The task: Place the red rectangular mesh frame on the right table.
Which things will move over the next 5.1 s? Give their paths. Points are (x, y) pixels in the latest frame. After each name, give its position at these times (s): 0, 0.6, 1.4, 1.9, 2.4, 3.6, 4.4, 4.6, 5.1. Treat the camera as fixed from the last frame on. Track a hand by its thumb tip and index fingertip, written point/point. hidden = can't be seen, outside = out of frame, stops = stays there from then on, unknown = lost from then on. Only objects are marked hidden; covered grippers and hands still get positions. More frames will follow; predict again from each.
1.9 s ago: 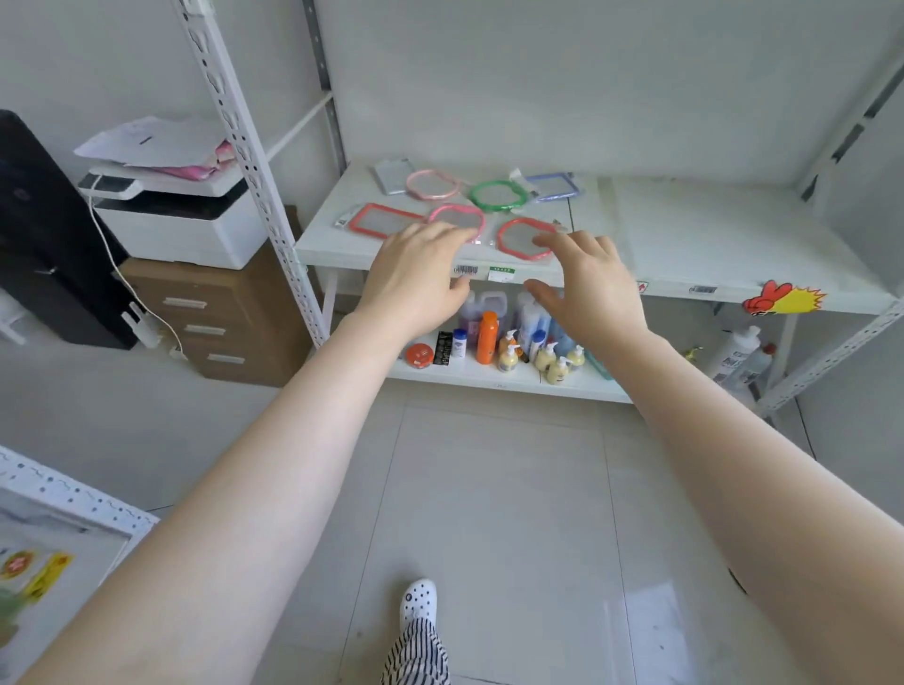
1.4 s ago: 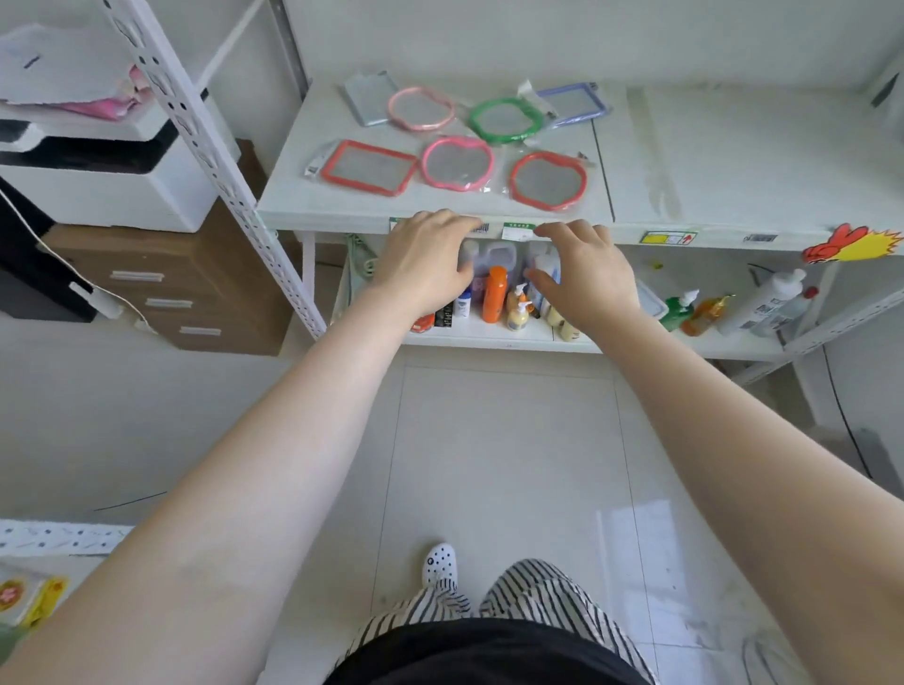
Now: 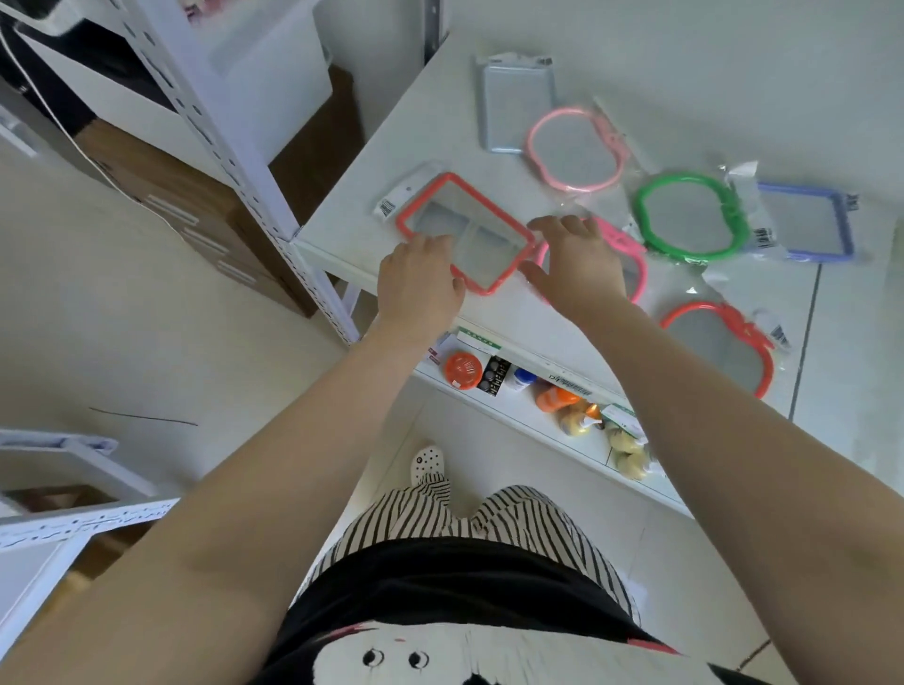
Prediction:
red rectangular frame: (466, 232) (468, 231) (602, 208) outside outside outside outside outside outside
left hand: (458, 272)/(445, 240) (483, 268)/(429, 255) (555, 265)/(554, 243) (809, 536)/(816, 493) outside outside outside outside outside
right hand: (526, 262)/(535, 226) (516, 247)/(527, 229) (629, 274)/(654, 277) outside outside outside outside outside outside

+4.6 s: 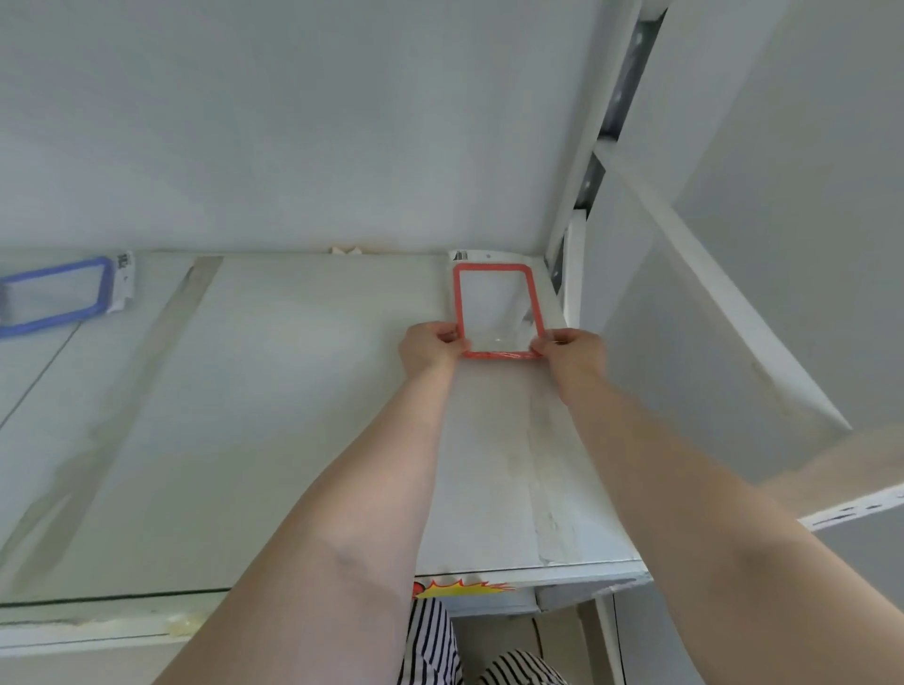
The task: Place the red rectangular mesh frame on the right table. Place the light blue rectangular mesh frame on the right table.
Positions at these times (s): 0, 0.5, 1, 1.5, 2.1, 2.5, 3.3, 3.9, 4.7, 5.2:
left hand: (469, 342)/(456, 329) (463, 340)/(452, 332) (461, 342)/(452, 334) (454, 333)/(433, 326) (245, 494)/(245, 432) outside outside outside outside outside
right hand: (532, 342)/(537, 337) (525, 343)/(539, 345) (527, 342)/(538, 342) (536, 336)/(559, 334) (347, 462)/(355, 409) outside outside outside outside outside

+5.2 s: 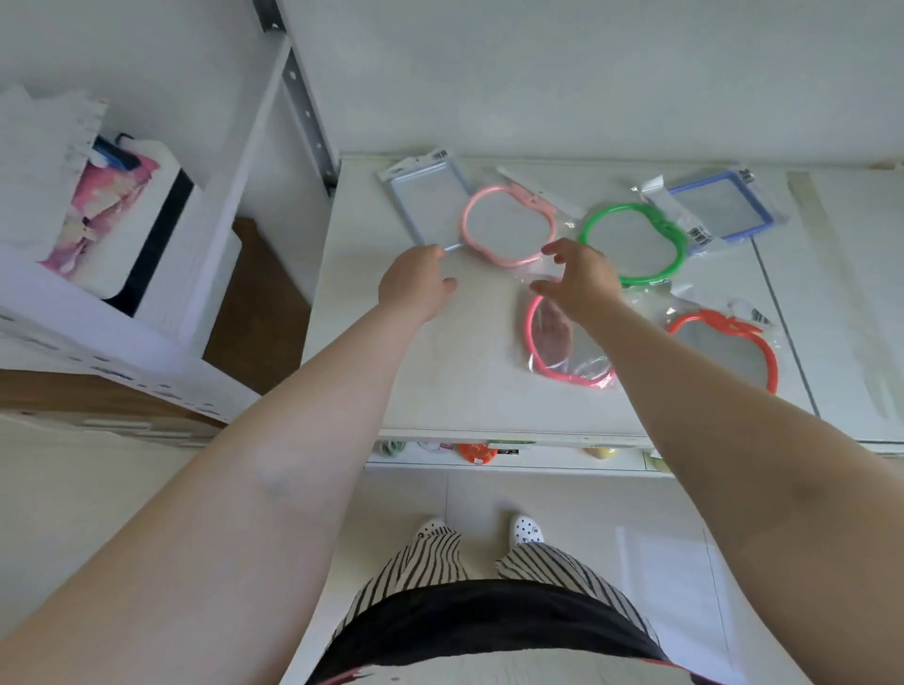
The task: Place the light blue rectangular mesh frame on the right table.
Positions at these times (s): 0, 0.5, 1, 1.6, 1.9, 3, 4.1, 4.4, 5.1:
light blue rectangular frame: (434, 205) (434, 205) (440, 210) (378, 177) (412, 198) outside outside outside outside
left hand: (451, 278)/(439, 255) (423, 223)/(405, 232) (433, 233)/(412, 231) (355, 223)/(345, 209) (394, 248)/(378, 232) (845, 569)/(846, 558) outside outside outside
right hand: (532, 285)/(545, 251) (456, 203)/(472, 181) (453, 204)/(474, 196) (410, 195)/(421, 207) (459, 229)/(466, 230) outside outside outside outside

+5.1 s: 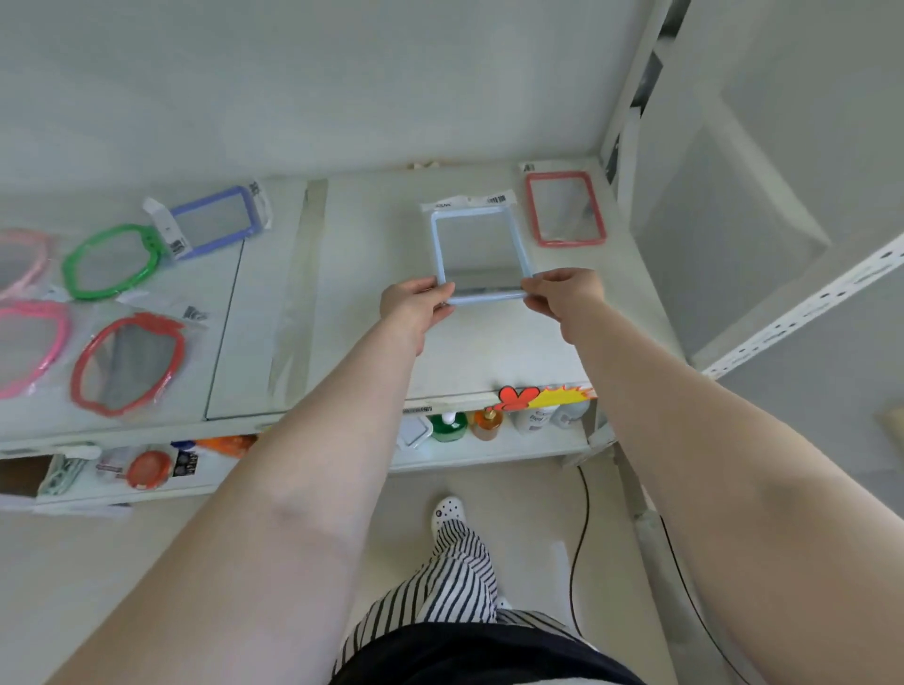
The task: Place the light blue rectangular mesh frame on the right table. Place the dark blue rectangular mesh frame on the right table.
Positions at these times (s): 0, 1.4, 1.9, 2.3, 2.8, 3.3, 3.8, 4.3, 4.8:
light blue rectangular frame: (479, 253) (489, 223) (492, 221) stops
left hand: (455, 289)/(439, 285) (488, 257)/(469, 256) (484, 256)/(469, 251) (485, 250)/(461, 233) (482, 246)/(457, 230) (472, 257)/(447, 240) (342, 399)/(331, 360) (61, 543)/(59, 488) outside
right hand: (519, 285)/(533, 282) (525, 236)/(554, 222) (526, 241)/(543, 232) (525, 241)/(540, 231) (527, 238)/(543, 228) (520, 250)/(537, 240) (402, 367)/(407, 336) (171, 489)/(168, 446) (87, 454)/(89, 410)

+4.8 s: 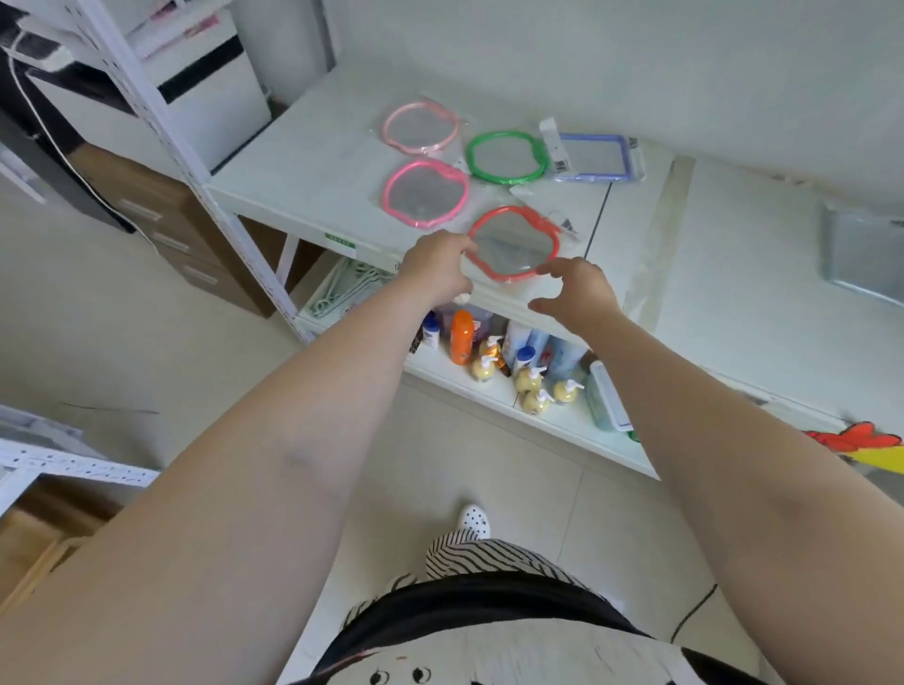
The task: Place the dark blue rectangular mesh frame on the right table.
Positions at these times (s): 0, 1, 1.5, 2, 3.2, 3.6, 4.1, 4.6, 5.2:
dark blue rectangular frame: (592, 157) (592, 157) (592, 157) (588, 161) (614, 146) (569, 182) (561, 264) (705, 392) (863, 375)
left hand: (466, 284)/(472, 245) (497, 164)/(516, 146) (524, 129)/(529, 115) (557, 145)/(551, 136) (575, 127)/(579, 129) (521, 171)/(524, 159) (499, 257)/(520, 241) (637, 382)/(656, 364) (793, 370)/(805, 350)
right hand: (532, 300)/(538, 268) (538, 189)/(564, 181) (555, 166)/(581, 179) (579, 176)/(578, 188) (604, 182)/(600, 184) (564, 226)/(567, 220) (539, 313)/(561, 312) (696, 459)/(722, 458) (870, 441)/(890, 440)

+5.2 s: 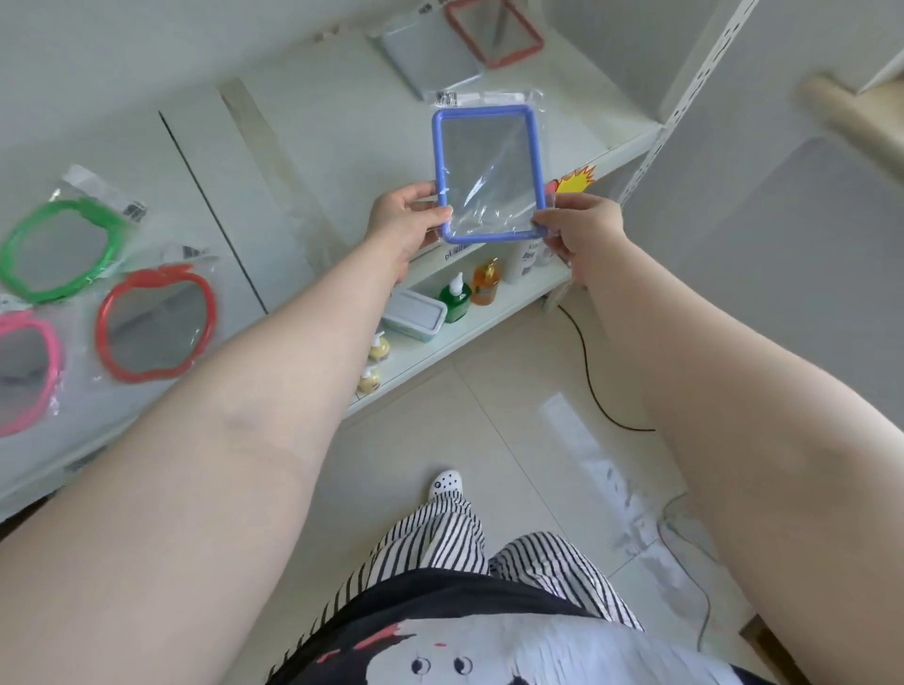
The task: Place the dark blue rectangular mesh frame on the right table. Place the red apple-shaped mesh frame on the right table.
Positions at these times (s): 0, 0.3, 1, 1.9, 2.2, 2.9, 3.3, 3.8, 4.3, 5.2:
dark blue rectangular frame: (489, 172) (517, 116) (434, 93) (364, 85) stops
left hand: (450, 216)/(443, 190) (482, 157)/(473, 135) (421, 131)/(398, 128) (341, 107)/(328, 104) (382, 106)/(348, 90) (398, 103)/(364, 88) (465, 81)/(443, 62) (459, 85)/(445, 76) (455, 56)/(440, 40) (277, 418)/(252, 406)
right hand: (531, 219)/(540, 203) (561, 159)/(569, 140) (485, 108)/(489, 93) (408, 86)/(416, 86) (417, 78)/(422, 52) (428, 73)/(427, 61) (486, 56)/(486, 55) (490, 59)/(489, 59) (490, 55)/(490, 39) (344, 356)/(346, 345)

